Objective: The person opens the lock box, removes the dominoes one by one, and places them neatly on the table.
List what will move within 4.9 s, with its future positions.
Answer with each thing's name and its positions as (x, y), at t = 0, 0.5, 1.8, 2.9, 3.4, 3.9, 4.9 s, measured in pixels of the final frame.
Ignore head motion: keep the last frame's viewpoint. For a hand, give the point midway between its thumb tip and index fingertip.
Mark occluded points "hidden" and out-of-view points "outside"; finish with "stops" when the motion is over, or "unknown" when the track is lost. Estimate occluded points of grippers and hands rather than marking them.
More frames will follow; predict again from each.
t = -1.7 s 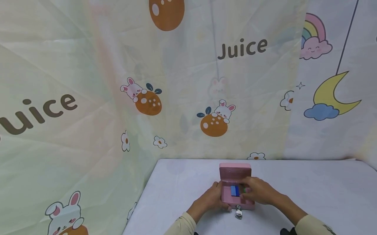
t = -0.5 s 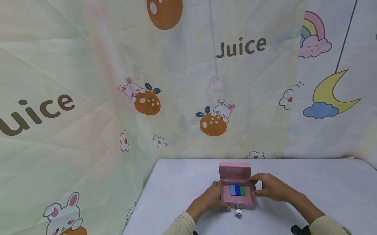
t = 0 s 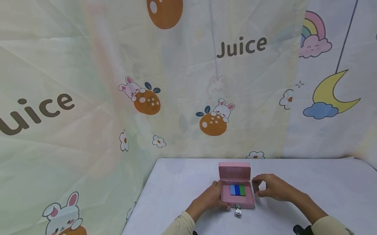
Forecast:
brown domino: (256, 187) (258, 189) (258, 195) stops
right hand: (256, 191) (258, 193) (258, 200) (258, 199) (258, 200) (259, 199) (249, 193)

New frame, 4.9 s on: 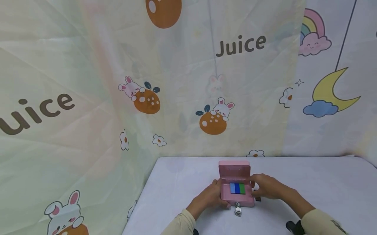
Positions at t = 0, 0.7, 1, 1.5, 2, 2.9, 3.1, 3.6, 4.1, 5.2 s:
light blue domino: (233, 188) (233, 188) (233, 188) (232, 188) (232, 189) (225, 191) stops
right hand: (249, 191) (238, 192) (237, 192) (236, 193) (235, 192) (227, 194) (225, 194) stops

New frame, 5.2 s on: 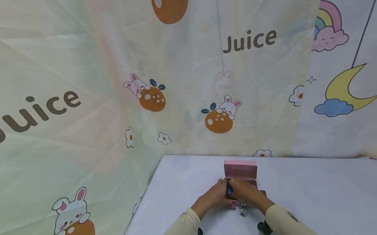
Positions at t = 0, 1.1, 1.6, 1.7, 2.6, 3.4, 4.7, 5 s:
right hand: (228, 193) (229, 193) (229, 193) (229, 193) (228, 194) (228, 193) (234, 194) (236, 194)

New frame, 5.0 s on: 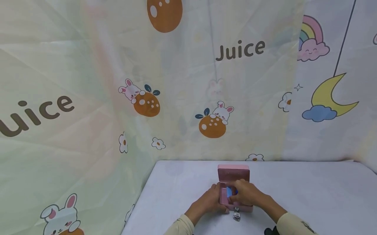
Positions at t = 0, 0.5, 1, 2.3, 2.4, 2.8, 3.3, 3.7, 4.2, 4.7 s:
light blue domino: (230, 192) (234, 192) (239, 191) (248, 191) (249, 191) (254, 193) (258, 194) (262, 196) (263, 198) (264, 199)
right hand: (230, 198) (234, 197) (238, 196) (248, 195) (250, 195) (255, 197) (259, 198) (263, 200) (264, 202) (264, 203)

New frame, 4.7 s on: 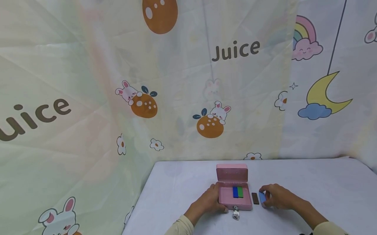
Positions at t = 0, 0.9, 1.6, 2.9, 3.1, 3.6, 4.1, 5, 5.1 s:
green domino: (240, 192) (240, 192) (240, 192) (240, 192) (240, 191) (235, 192) (230, 192) (226, 193) (226, 193)
dark blue domino: (236, 192) (236, 192) (236, 192) (236, 192) (235, 192) (230, 193) (226, 192) (221, 193) (221, 194)
right hand: (263, 201) (262, 201) (261, 199) (241, 194) (240, 194) (236, 196) (230, 197) (225, 197) (225, 197)

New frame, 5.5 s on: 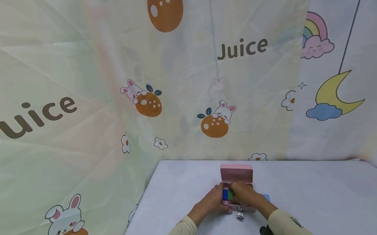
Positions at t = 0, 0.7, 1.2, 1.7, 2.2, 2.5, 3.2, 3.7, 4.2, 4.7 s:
green domino: (230, 195) (231, 196) (228, 194) (225, 193) (226, 193) (226, 194) (229, 193) (231, 194) (237, 193) (241, 194)
right hand: (230, 197) (231, 198) (229, 198) (225, 197) (226, 198) (226, 198) (230, 198) (231, 198) (237, 199) (241, 199)

